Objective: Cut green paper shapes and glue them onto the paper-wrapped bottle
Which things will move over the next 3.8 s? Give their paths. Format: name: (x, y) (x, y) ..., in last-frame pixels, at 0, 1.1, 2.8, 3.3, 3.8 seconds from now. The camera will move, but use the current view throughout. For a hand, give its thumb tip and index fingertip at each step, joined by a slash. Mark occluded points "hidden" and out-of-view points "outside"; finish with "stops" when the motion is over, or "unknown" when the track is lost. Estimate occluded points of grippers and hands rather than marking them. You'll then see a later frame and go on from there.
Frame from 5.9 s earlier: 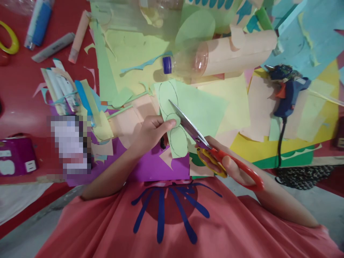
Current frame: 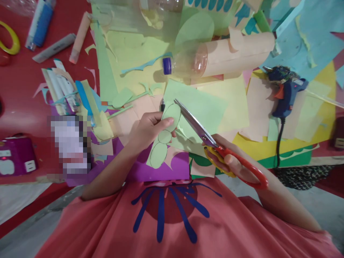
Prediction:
light green paper propeller cutout: (164, 135) (178, 110) (146, 118) (145, 116) (146, 104)
large scissors with red and yellow handles: (210, 141) (230, 101) hidden hidden (207, 144)
left hand: (173, 119)/(169, 130) (165, 112)/(170, 123) (176, 117)/(172, 133) (172, 117)/(173, 129) (168, 115)/(167, 129)
right hand: (226, 158)/(209, 154) (204, 113)/(212, 105) unknown

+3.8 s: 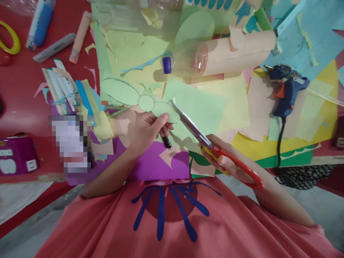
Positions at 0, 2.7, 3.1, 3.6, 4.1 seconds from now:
light green paper propeller cutout: (146, 103) (159, 100) (165, 106) (166, 105) (168, 103)
left hand: (168, 115)/(167, 128) (170, 117)/(164, 130) (176, 122)/(166, 136) (177, 123)/(164, 136) (176, 117)/(161, 135)
right hand: (218, 159)/(200, 152) (226, 164)/(203, 156) (226, 162)/(204, 158) (226, 163)/(203, 155) (225, 162)/(205, 154)

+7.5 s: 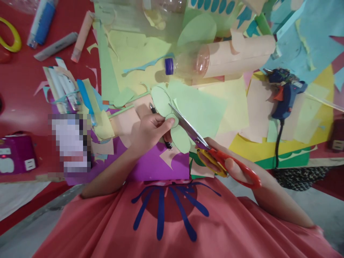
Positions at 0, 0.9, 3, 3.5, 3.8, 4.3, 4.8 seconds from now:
light green paper propeller cutout: (171, 121) (172, 122) (180, 123) (181, 121) (181, 123) (178, 126) (182, 132)
large scissors with red and yellow handles: (204, 145) (204, 145) (197, 144) (195, 142) (199, 145) (202, 146) (203, 147)
left hand: (178, 121)/(168, 138) (173, 118)/(161, 134) (186, 123)/(175, 134) (186, 123)/(174, 134) (182, 124)/(174, 136) (172, 115)/(169, 129) (177, 122)/(172, 136)
right hand: (223, 163)/(209, 162) (223, 162)/(201, 158) (227, 152)/(194, 160) (220, 151)/(187, 154) (220, 156)/(192, 155) (221, 158)/(197, 157) (223, 157)/(190, 153)

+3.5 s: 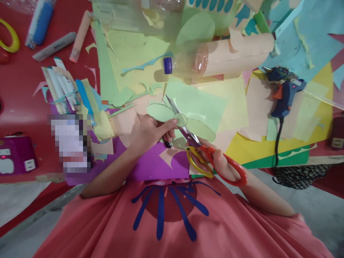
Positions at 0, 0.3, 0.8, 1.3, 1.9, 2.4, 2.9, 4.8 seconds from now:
light green paper propeller cutout: (180, 120) (180, 123) (178, 125) (181, 131) (181, 131) (175, 133) (178, 138) (163, 139)
large scissors with red and yellow handles: (195, 141) (199, 144) (202, 145) (203, 146) (203, 145) (200, 143) hidden hidden
left hand: (185, 122)/(174, 133) (181, 123)/(173, 135) (171, 114)/(169, 129) (176, 122)/(171, 136) (178, 121)/(171, 134) (173, 114)/(166, 129) (178, 121)/(165, 135) (176, 114)/(163, 131)
right hand: (219, 150)/(186, 154) (219, 155)/(191, 154) (221, 157)/(197, 156) (222, 155)/(190, 152) (220, 158)/(200, 156) (218, 159)/(197, 154) unknown

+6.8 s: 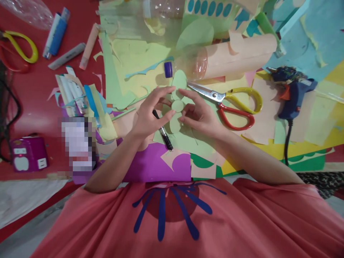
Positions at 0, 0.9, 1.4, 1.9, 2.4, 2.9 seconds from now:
light green paper propeller cutout: (177, 106) (173, 101) (171, 101) (173, 101) (172, 101) (169, 99)
dark blue hot glue gun: (293, 90) (293, 90) (293, 90) outside (249, 88) (217, 99)
left hand: (175, 114)/(174, 89) (175, 115)/(174, 87) (172, 112)/(171, 86) (173, 112)/(173, 86) (173, 112)/(172, 86) (174, 112)/(167, 80)
right hand: (177, 119)/(173, 92) (198, 102)/(194, 110) (283, 104)/(298, 105) (321, 89)/(311, 104) (236, 106)/(226, 110) (209, 113)/(205, 121)

